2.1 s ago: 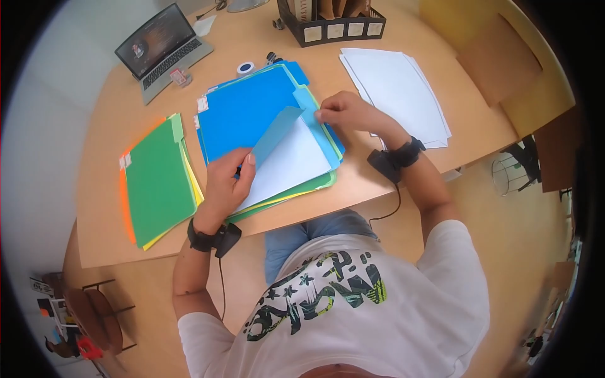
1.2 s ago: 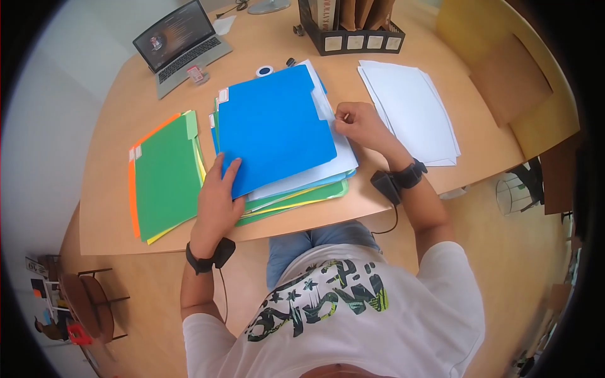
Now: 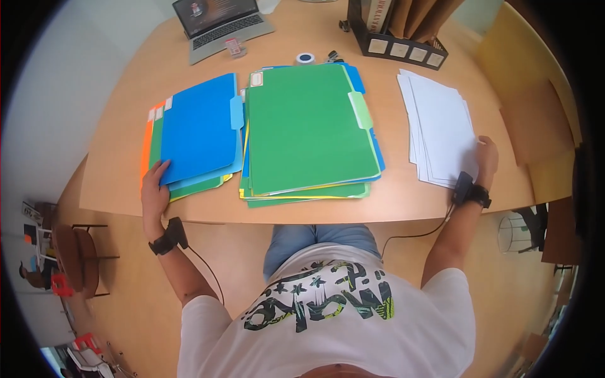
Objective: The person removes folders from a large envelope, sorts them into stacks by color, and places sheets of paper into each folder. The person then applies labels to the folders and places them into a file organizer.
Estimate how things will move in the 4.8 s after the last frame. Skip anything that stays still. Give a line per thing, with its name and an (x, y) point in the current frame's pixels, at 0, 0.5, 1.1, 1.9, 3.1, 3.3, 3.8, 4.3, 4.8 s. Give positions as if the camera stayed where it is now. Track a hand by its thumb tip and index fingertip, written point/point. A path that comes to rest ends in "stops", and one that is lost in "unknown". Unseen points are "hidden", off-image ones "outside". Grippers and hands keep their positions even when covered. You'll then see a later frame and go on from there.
blue folder with middle tab: (200, 130) (186, 139) (193, 137) stops
green folder with middle tab: (310, 128) (310, 128) (310, 128) (322, 127) (311, 115) (309, 116) (314, 120) (241, 118) (186, 132)
white paper sheet: hidden hidden hidden hidden (321, 151) (322, 152) (335, 171) (414, 112) (445, 127)
left hand: (158, 186)/(168, 162) (157, 190)/(149, 164) (292, 189)/(285, 154) (291, 193)/(288, 156) (264, 170)/(265, 164) (266, 171)/(267, 166) (268, 175)/(279, 159) (172, 158)/(178, 137) (144, 186)/(148, 168)
right hand: (482, 145)/(481, 137) (441, 102)/(437, 93) (372, 117)/(370, 116) (364, 114)/(367, 124) (345, 131)/(359, 98) (339, 123)/(352, 94) (348, 116)/(346, 110) (443, 113)/(440, 107) (471, 136)/(474, 134)

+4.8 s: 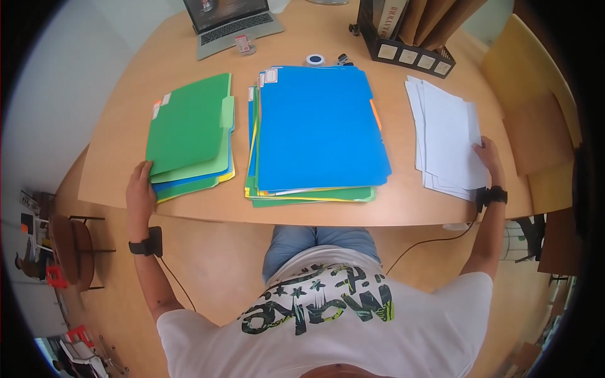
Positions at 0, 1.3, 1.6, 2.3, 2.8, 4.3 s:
blue folder with white label: (320, 128) (346, 124) (339, 123) (336, 117) (337, 123) (190, 134)
white paper sheet: hidden hidden hidden hidden (342, 180) (448, 136)
left hand: (145, 180)/(149, 162) (298, 171)/(300, 153) (291, 161)/(294, 157) (293, 173)/(302, 166) (294, 189)/(303, 143) (143, 181)/(153, 162)
right hand: (474, 145)/(478, 143) (382, 124)/(378, 127) (379, 120)/(380, 126) (377, 101)/(360, 108) (369, 114)/(360, 107) (467, 128)/(471, 117)

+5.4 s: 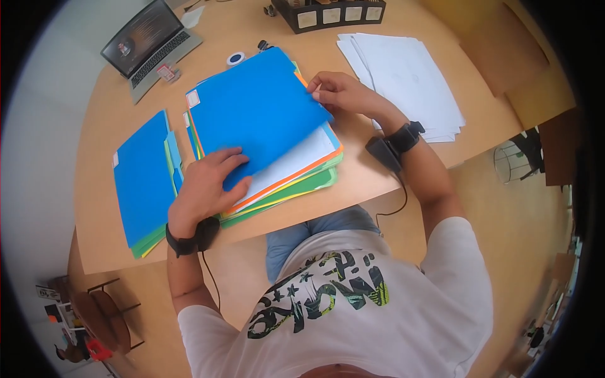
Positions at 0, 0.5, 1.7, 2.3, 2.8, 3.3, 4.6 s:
blue folder with end tab: (260, 113) (235, 112) (192, 130) (134, 185) (135, 189) (122, 213) (122, 213)
orange folder: (293, 176) (293, 176) (293, 176) (293, 176) (293, 176) (255, 130) (248, 121)
white paper sheet: (298, 159) (298, 159) (339, 69) (404, 74) (394, 78) (403, 80) (403, 80)
left hand: (248, 181)/(243, 160) (210, 165)/(211, 158) (136, 159)/(133, 153) (110, 213)/(108, 208) (148, 226)/(141, 224) (261, 195)/(243, 153) (253, 191)/(241, 151)
right hand: (315, 95)/(312, 97) (304, 98)/(313, 106) (384, 62)/(384, 53) (436, 69)/(441, 59) (374, 69)/(371, 62) (300, 90)/(303, 95) (282, 72)/(269, 89)

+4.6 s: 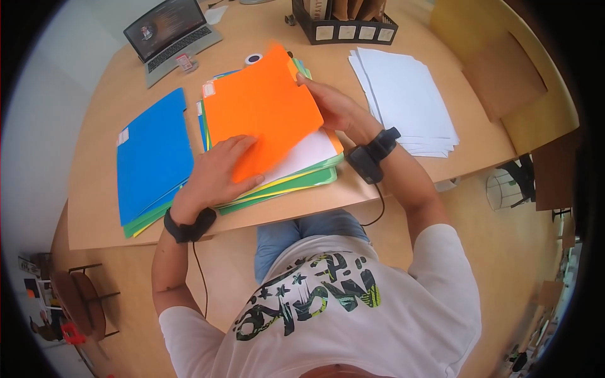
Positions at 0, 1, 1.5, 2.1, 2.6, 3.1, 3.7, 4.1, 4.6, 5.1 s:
orange folder: (263, 113) (245, 118) (245, 114) (139, 156) (141, 161) stops
green folder with end tab: hidden hidden hidden (266, 124) (266, 124) (266, 124) (258, 119) (253, 117) (253, 117) (169, 142)
white paper sheet: (304, 154) (282, 143) (307, 119) (406, 93) (401, 98) (405, 97) (405, 97) (405, 97) (405, 97) hidden
white paper sheet: hidden hidden hidden hidden hidden hidden (300, 152) (284, 149) (315, 122) (390, 91)
left hand: (258, 178)/(252, 140) (228, 167)/(228, 156) (193, 170)/(207, 140) (120, 211)/(122, 193) (190, 188)/(187, 162) (257, 180)/(246, 145) (258, 177)/(253, 140) (240, 158)/(242, 139) (213, 176)/(230, 146) (130, 200)/(130, 173)
right hand: (298, 75)/(284, 89) (296, 92)/(297, 98) (314, 90)/(313, 90) (436, 97)/(435, 93) (416, 79)/(415, 72) (317, 99)/(310, 97) (317, 84)/(300, 80) (301, 113)/(300, 100) (329, 104)/(318, 86) (434, 99)/(424, 83)

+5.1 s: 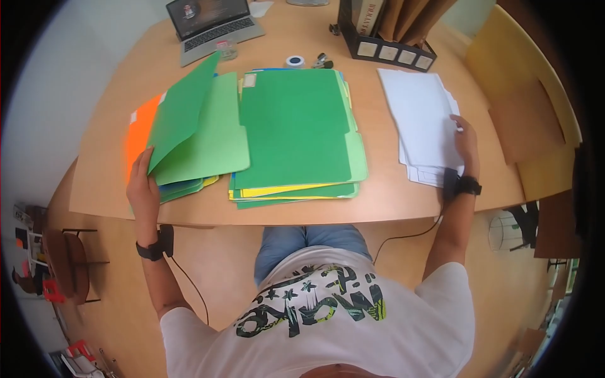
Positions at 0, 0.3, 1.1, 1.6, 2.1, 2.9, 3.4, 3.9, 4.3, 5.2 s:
green folder with end tab: (197, 125) (163, 139) (168, 140) (168, 140) (168, 140) (168, 140) (168, 140) hidden hidden hidden
green folder with end tab: (298, 128) (298, 128) (298, 128) (298, 126) (284, 119) (292, 116) (252, 118) (168, 135) (167, 141) (167, 141)
white paper sheet: (421, 118) (428, 120) (433, 129) (433, 129) (433, 129) (433, 129) hidden hidden hidden hidden
white paper sheet: hidden hidden hidden (325, 179) (311, 153) (316, 164) (367, 105) (436, 125) (436, 134) (437, 130)
left hand: (145, 175)/(151, 148) (136, 193)/(139, 170) (279, 186)/(277, 145) (280, 180)/(277, 153) (254, 159)/(256, 153) (270, 179)/(279, 164) (174, 154)/(189, 127) (131, 187)/(136, 167) (205, 180)/(208, 151) (277, 186)/(276, 153)
right hand: (460, 134)/(453, 116) (463, 138)/(457, 120) (348, 113)/(341, 109) (354, 106)/(348, 98) (350, 111)/(344, 102) (324, 116)/(324, 110) (395, 104)/(390, 96) (457, 135)/(460, 130) (444, 100)/(441, 98) (362, 119)/(355, 109)

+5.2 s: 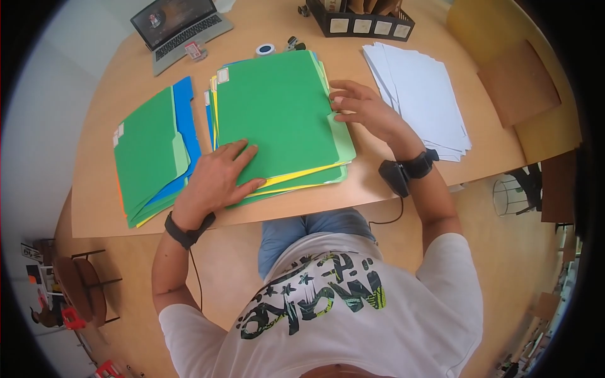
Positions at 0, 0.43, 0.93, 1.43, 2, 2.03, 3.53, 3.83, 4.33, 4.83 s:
green folder with end tab: (279, 116) (271, 110) (258, 107) (259, 102) (146, 145) (146, 145) (149, 156) stops
yellow folder: hidden hidden hidden hidden (278, 119) (278, 119) (282, 118) (277, 112) (260, 111) (275, 109)
white paper sheet: hidden (308, 159) (283, 134) (306, 138) (421, 93) (422, 94) (423, 100) stops
white paper sheet: hidden hidden hidden hidden hidden hidden hidden (307, 158) (291, 143) (320, 135)
left hand: (259, 181)/(253, 147) (264, 177)/(256, 136) (233, 158)/(234, 141) (212, 164)/(223, 139) (118, 196)/(114, 178) (118, 199)/(114, 181) (271, 184)/(260, 148) (261, 172)/(259, 151) (240, 172)/(243, 154) (221, 175)/(238, 146)
right hand: (337, 97)/(330, 88) (329, 76)/(306, 90) (317, 88)/(315, 84) (329, 104)/(321, 89) (454, 100)/(452, 89) (457, 102)/(455, 91) (340, 96)/(330, 97) (342, 96)/(331, 96) (324, 108)/(326, 94) (340, 104)/(341, 103)

